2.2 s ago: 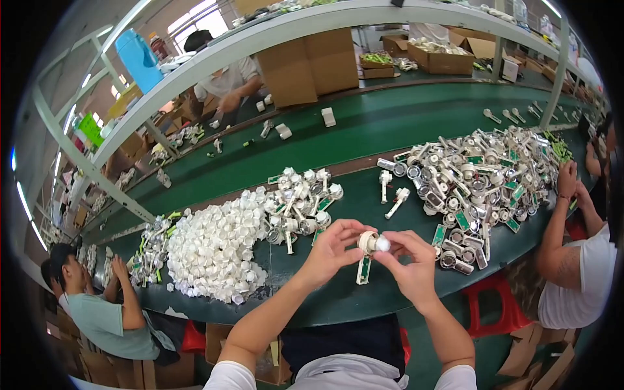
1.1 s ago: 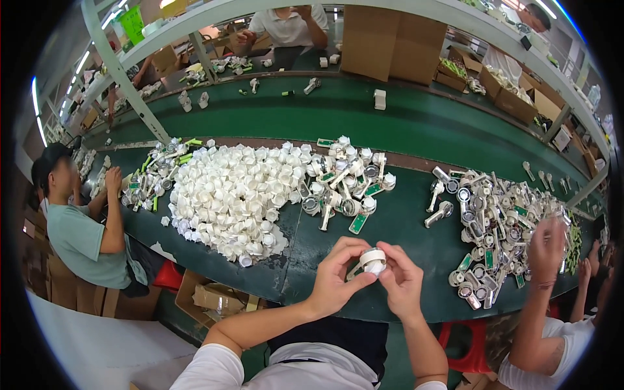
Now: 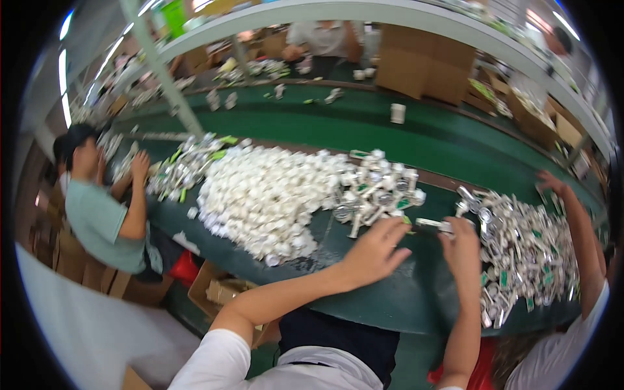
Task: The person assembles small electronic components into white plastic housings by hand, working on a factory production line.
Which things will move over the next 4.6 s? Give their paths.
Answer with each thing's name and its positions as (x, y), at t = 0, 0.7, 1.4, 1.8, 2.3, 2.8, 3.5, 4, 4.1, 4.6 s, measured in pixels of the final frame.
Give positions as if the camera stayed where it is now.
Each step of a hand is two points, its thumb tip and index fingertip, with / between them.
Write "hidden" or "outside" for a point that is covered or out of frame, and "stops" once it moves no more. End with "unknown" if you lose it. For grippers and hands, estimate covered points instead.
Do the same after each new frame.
white fan housing with green battery: (435, 225) (326, 274) (291, 256) (343, 259) (351, 260) (355, 270) (345, 280) (389, 124) (336, 105) (336, 105)
white plastic blade cap: hidden hidden (319, 240) (355, 258) (363, 268) (366, 278) (359, 286) (398, 128) (382, 124) (382, 124)
left hand: (405, 254)/(407, 226) (316, 272)/(341, 267) (276, 239)/(297, 232) (332, 255)/(340, 244) (364, 275)/(358, 257) (368, 290)/(364, 263) (362, 296)/(357, 277) (343, 288)/(341, 269) (339, 288)/(337, 272) (287, 265)/(272, 253)
right hand: (445, 237)/(449, 222) (310, 254)/(309, 239) (319, 250)/(321, 237) (351, 268)/(362, 254) (361, 275)/(373, 264) (369, 291)/(376, 277) (359, 298)/(364, 270) (369, 166)/(368, 157) (338, 199)/(335, 182) (324, 214)/(323, 208)

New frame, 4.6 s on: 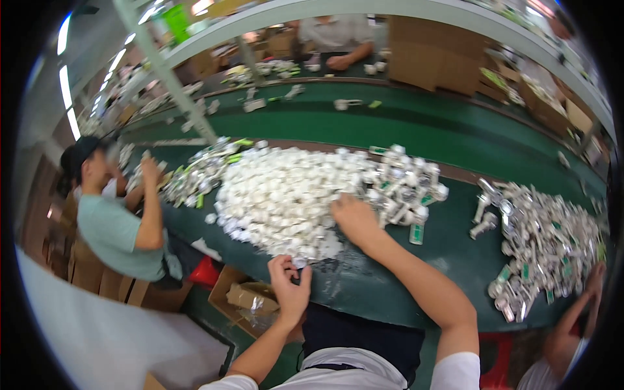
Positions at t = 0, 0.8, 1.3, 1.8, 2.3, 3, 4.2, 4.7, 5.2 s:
white fan housing with circuit board: (482, 206) (473, 202) (473, 186) (437, 246) (407, 262) (393, 181) hidden hidden hidden
white plastic blade cap: hidden hidden (393, 291) (447, 254) (416, 267) (397, 180) hidden hidden hidden
white fan housing with circuit board: (484, 224) (484, 224) (484, 224) (484, 224) (484, 224) (484, 224) (484, 224) (479, 212) (451, 243)
white plastic blade cap: hidden hidden hidden hidden hidden hidden (384, 281) (448, 276) (454, 247)
left hand: (307, 269)/(290, 258) (476, 191)/(468, 178) (472, 181)/(473, 167) (434, 255)/(440, 236) (413, 273)/(412, 248) (404, 186)/(383, 163) (435, 235)/(433, 222) (480, 208)/(481, 206) (446, 237)/(455, 241)
right hand: (340, 214)/(338, 208) (392, 287)/(388, 275) (395, 299)/(392, 289) (439, 265)/(454, 248) (418, 277)/(425, 256) (413, 238)/(423, 216) (389, 285)/(388, 272) (449, 285)/(456, 271) (457, 257)/(467, 242)

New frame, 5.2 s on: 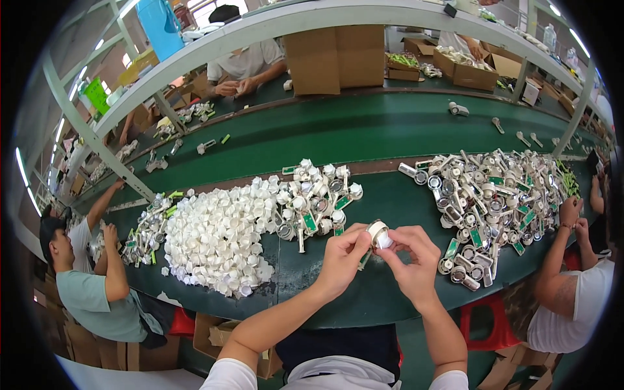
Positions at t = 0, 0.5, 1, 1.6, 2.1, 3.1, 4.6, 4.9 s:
white fan housing with circuit board: (374, 238) (375, 243) (375, 246) (371, 259) (356, 262) (381, 180) stops
white plastic blade cap: (384, 240) (394, 242) (397, 243) (390, 262) (369, 257) (382, 172) stops
white fan housing with green battery: hidden hidden hidden hidden hidden (353, 215) (351, 243) (344, 253)
white plastic blade cap: hidden hidden hidden hidden hidden (279, 286) (361, 249) (357, 262)
left hand: (366, 234)/(379, 235) (378, 257)/(382, 233) (375, 259)/(376, 243) (371, 272)/(370, 245) (353, 270)/(349, 253) (253, 293)/(246, 284) (365, 261)/(357, 235) (356, 270)/(347, 242)
right hand: (383, 250)/(389, 234) (383, 254)/(385, 236) (386, 253)/(387, 241) (376, 270)/(372, 241) (362, 262)/(362, 249) (283, 291)/(284, 282) (359, 264)/(364, 246) (355, 273)/(356, 238)

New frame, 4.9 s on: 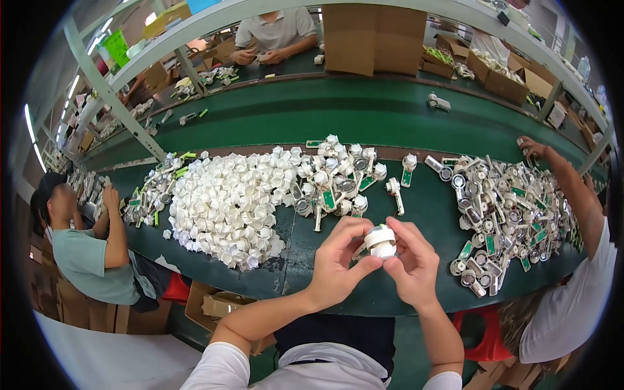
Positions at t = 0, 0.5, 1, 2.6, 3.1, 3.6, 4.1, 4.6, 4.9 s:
white fan housing with green battery: (375, 239) (378, 198) (329, 86) (220, 96) stops
white plastic blade cap: (383, 250) (387, 184) (328, 77) hidden hidden hidden hidden hidden hidden
white fan housing with green battery: (395, 193) (395, 193) (395, 193) (279, 273) (288, 256) (297, 250) (299, 261) (321, 126) (314, 81)
white plastic blade cap: hidden hidden hidden (303, 260) (305, 245) (298, 252) (298, 267) (322, 124) (307, 128)
left hand: (381, 259)/(375, 227) (345, 235)/(340, 216) (332, 246)/(330, 232) (283, 276)/(288, 269) (276, 254)/(289, 246) (295, 255)/(296, 245) (301, 276)/(291, 253) (281, 254)/(255, 231) (288, 266)/(280, 254)
right hand: (379, 262)/(385, 224) (391, 179)/(385, 189) (357, 83)/(372, 87) (301, 262)/(313, 266) (307, 258)/(307, 242) (307, 262)/(301, 245) (302, 274)/(296, 244) (333, 158)/(335, 151) (307, 210)/(306, 197)

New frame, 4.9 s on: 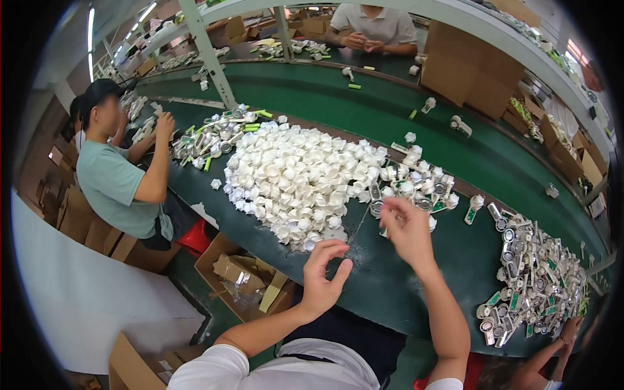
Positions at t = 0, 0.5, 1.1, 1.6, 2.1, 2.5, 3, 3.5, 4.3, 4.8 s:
white fan housing with circuit board: (474, 208) (474, 208) (474, 208) (474, 208) (474, 208) (474, 208) (449, 207) (453, 206) (462, 204) (462, 204)
white plastic blade cap: (410, 137) (405, 129) (401, 122) (409, 135) (422, 158) (439, 232) (446, 311) (482, 302) (484, 275) (465, 281)
white fan housing with blade cap: (406, 150) (406, 150) (406, 150) (388, 151) stops
white fan housing with circuit board: (497, 216) (497, 216) (497, 216) (497, 216) (497, 216) (497, 216) (497, 216) (508, 213) (461, 269) (451, 275)
left hand: (349, 262)/(345, 248) (333, 267)/(331, 261) (338, 273)/(333, 266) (339, 274)/(334, 269) (330, 270)/(329, 268) (457, 247)/(461, 233) (460, 200)/(467, 196) (501, 214)/(505, 206) (464, 278)/(472, 263) (454, 281)/(462, 269)
right hand: (384, 214)/(386, 201) (415, 137)/(415, 135) (399, 129)/(403, 125) (386, 154)/(392, 146) (406, 168)/(414, 159) (422, 304)/(424, 302) (420, 307)/(431, 302) (452, 300)/(462, 288) (466, 282)/(477, 267) (452, 289)/(468, 276)

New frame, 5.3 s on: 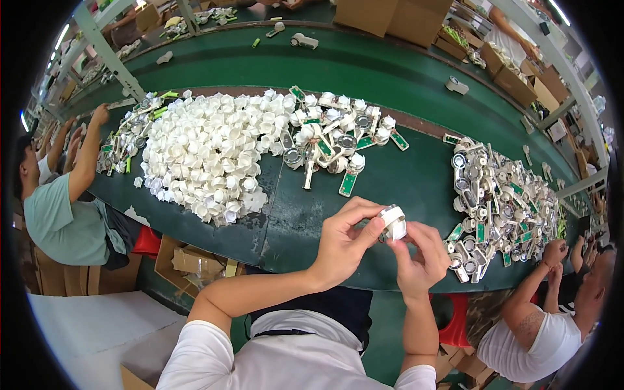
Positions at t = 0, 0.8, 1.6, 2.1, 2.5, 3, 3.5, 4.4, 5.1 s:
white plastic blade cap: (398, 230) (377, 236) hidden hidden hidden hidden hidden hidden hidden
white fan housing with circuit board: (388, 219) (366, 229) hidden hidden hidden hidden hidden hidden hidden
white fan housing with green battery: hidden hidden hidden (414, 133) (414, 133) (425, 135) (433, 109) (272, 134) (377, 192)
left hand: (381, 221)/(389, 212) (378, 248)/(372, 221) (351, 112)/(331, 97) (252, 117)/(250, 113) (231, 144)/(232, 142) (414, 132)/(417, 122) (433, 108)/(432, 98) (248, 115)/(273, 92) (371, 196)/(386, 196)
right hand: (389, 236)/(406, 221) (379, 243)/(388, 207) (348, 205)/(357, 180) (284, 208)/(276, 190) (249, 191)/(244, 174) (253, 196)/(245, 182) (235, 207)/(232, 194) (286, 226)/(277, 210) (379, 212)/(393, 193)

